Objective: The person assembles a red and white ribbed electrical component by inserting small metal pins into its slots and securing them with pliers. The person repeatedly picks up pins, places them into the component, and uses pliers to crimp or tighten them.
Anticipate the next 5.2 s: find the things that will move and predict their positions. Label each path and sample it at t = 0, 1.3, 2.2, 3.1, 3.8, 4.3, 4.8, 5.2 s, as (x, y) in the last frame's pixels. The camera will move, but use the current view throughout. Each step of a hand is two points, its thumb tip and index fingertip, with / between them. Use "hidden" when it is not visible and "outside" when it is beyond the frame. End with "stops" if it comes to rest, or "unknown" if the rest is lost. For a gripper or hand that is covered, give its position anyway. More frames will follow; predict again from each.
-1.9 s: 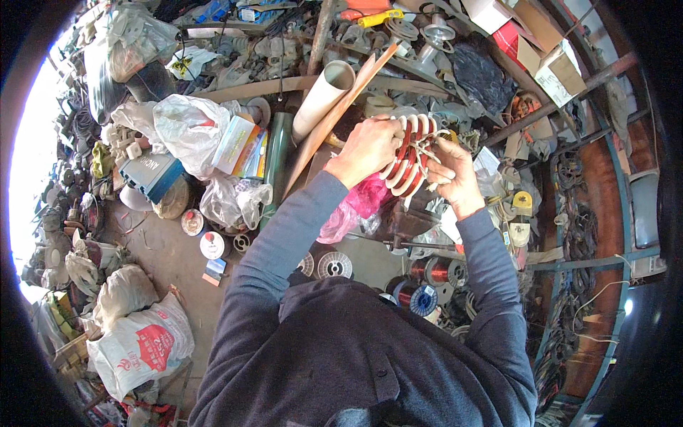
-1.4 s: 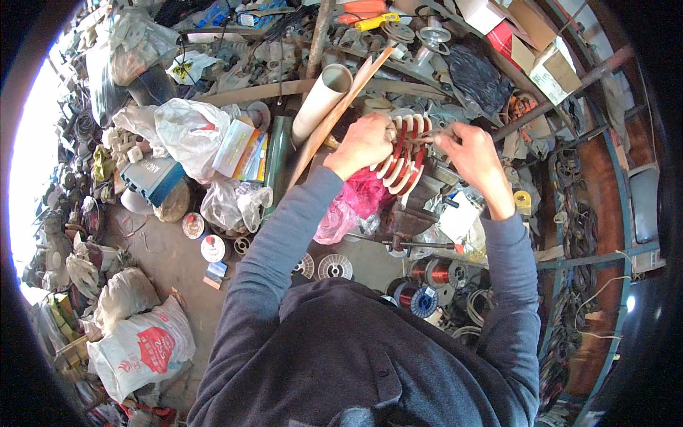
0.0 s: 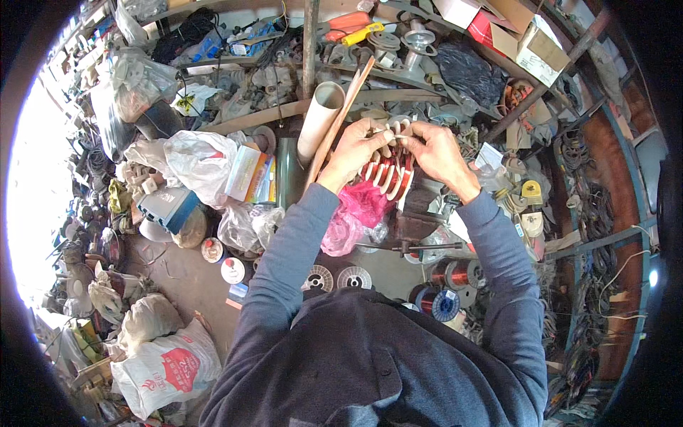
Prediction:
white cloth tie strip: (393, 132) (388, 152) hidden hidden hidden hidden hidden hidden
white cloth tie strip: hidden hidden hidden hidden (445, 213) (466, 209) (491, 195) (509, 149)
left hand: (389, 139)/(387, 137) (381, 168)/(370, 173) (417, 142)/(408, 139) (371, 144)/(364, 146) (349, 147)/(345, 146) (361, 151)/(363, 148) (365, 154)/(373, 151) (366, 156)/(375, 149)
right hand: (405, 141)/(406, 139) (403, 121)/(409, 119) (493, 208)/(491, 212) (447, 207)/(446, 206) (445, 212)/(445, 211) (470, 206)/(468, 204) (497, 191)/(489, 181) (511, 157)/(505, 155)

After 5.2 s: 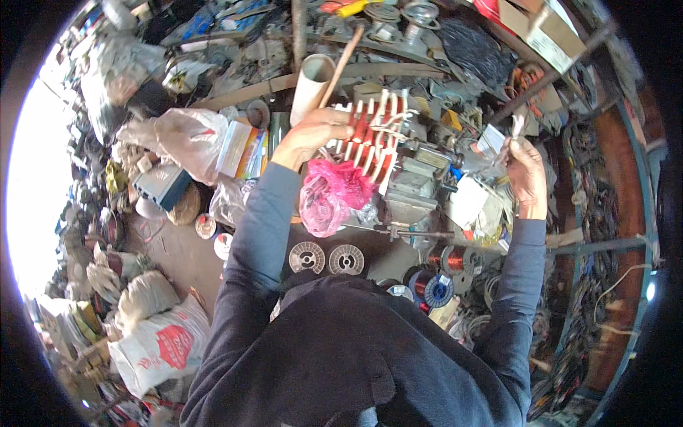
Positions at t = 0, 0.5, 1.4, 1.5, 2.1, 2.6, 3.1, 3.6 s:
white cloth tie strip: (513, 135) (375, 80) (359, 117) (359, 117) (362, 117) (358, 119) (355, 121) (367, 122)
left hand: (349, 133)/(360, 125) (364, 140)/(371, 133) (363, 141)/(365, 140) (362, 140)/(362, 140) (367, 140)/(365, 136) (357, 133)/(361, 125) (351, 126)/(353, 119) (352, 128)/(349, 126)
right hand: (515, 144)/(508, 140) (395, 87)/(386, 89) (369, 122)/(368, 117) (368, 123)/(367, 118) (366, 116)/(366, 112) (367, 117)/(362, 115) (362, 124)/(365, 118) (382, 119)/(385, 112)

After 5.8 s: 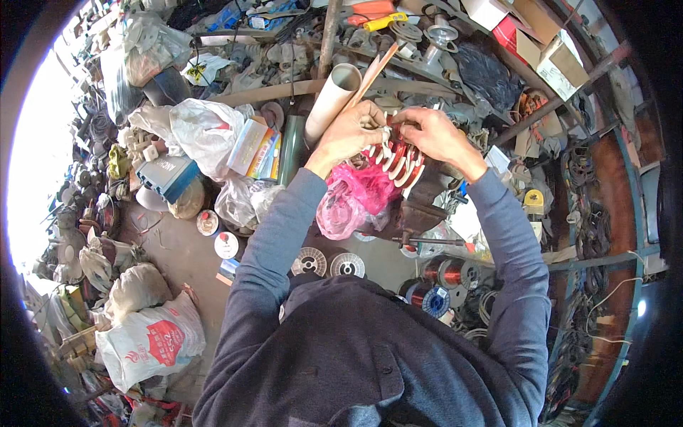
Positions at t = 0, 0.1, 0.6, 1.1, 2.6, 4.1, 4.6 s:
white cloth tie strip: hidden hidden hidden hidden (445, 212) (389, 131) (390, 127)
left hand: (386, 136)/(384, 125) (387, 135)/(385, 124) (387, 126)/(380, 124) (381, 157)/(372, 158) (357, 128)/(357, 123) (376, 132)/(382, 128) (372, 114)/(386, 128)
right hand: (406, 126)/(401, 120) (399, 134)/(397, 126) (397, 118)/(403, 124) (412, 104)/(421, 101) (451, 211)/(449, 215) (398, 127)/(397, 129) (404, 122)/(402, 119)

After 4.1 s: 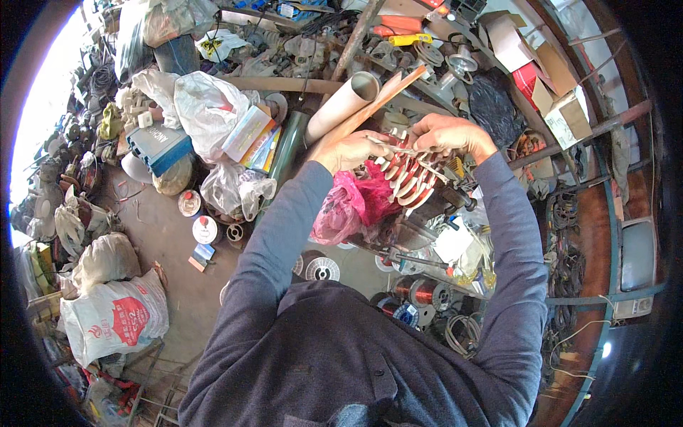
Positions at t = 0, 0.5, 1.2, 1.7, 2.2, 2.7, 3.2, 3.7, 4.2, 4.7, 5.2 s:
white cloth tie strip: (403, 149) (405, 146) (408, 151) (411, 145) (416, 144) (411, 133) (403, 129) (400, 131) (397, 134) (394, 137) (392, 140)
left hand: (389, 147)/(394, 145) (390, 130)/(399, 146) (395, 163)/(392, 161) (390, 150)/(393, 146) (390, 155)/(402, 148) (400, 137)/(401, 141) (400, 139)/(398, 145) (397, 131)/(399, 144) (393, 145)/(397, 139) (390, 139)/(388, 133) (393, 147)/(384, 145)
right hand: (416, 148)/(413, 150) (423, 145)/(418, 141) (417, 143)/(420, 145) (424, 145)/(420, 142) (429, 154)/(421, 148) (413, 157)/(419, 154) (412, 133)/(412, 130) (408, 138)/(412, 135) (409, 142)/(408, 140) (404, 145)/(409, 144) (397, 135)/(402, 139)

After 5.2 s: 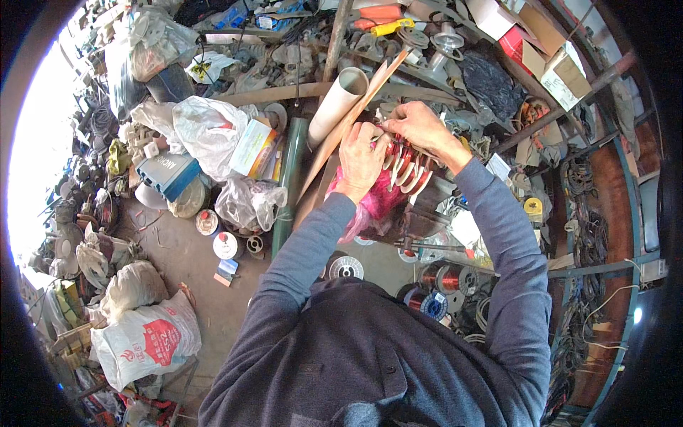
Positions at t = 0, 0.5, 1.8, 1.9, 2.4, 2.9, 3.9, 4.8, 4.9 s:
white cloth tie strip: (383, 130) (391, 144) hidden hidden hidden hidden hidden hidden hidden
left hand: (386, 137)/(376, 136) (383, 168)/(375, 170) (384, 137)/(382, 135) (383, 138)/(382, 135) (360, 137)/(366, 136) (356, 144)/(366, 142) (362, 224)/(366, 224) (374, 237)/(379, 239) (374, 237)/(380, 238)
right hand: (387, 124)/(393, 127) (402, 114)/(410, 111) (412, 117)/(414, 116) (412, 117)/(414, 115) (411, 116)/(414, 116) (411, 116)/(416, 115) (412, 258)/(420, 253) (417, 261)/(420, 256) (422, 271)/(423, 264)

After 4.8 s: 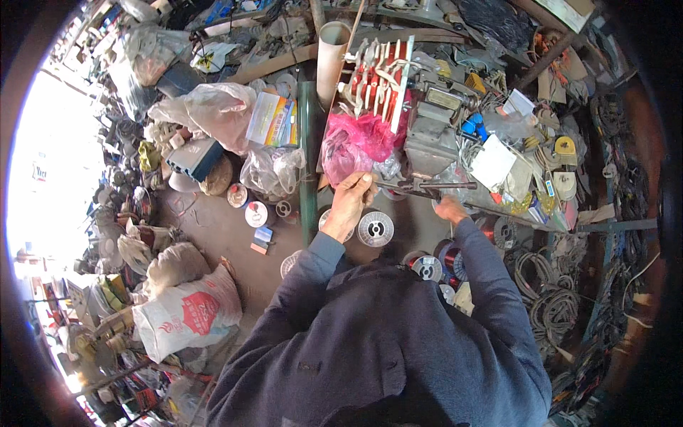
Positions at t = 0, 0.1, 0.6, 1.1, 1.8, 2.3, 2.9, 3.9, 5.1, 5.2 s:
teal-handled cutters: (411, 191) (413, 194) (404, 188) (385, 180) (387, 180) (387, 180) (388, 180) (387, 179) (381, 183) (381, 184)
right hand: (438, 208)/(442, 204) (443, 218)/(446, 212) (418, 206)/(416, 186) (403, 191)/(399, 172) (402, 190)/(400, 173) (402, 190)/(402, 175) (403, 190)/(401, 174) (403, 190)/(402, 174) (396, 196)/(399, 182) (392, 199)/(396, 187)

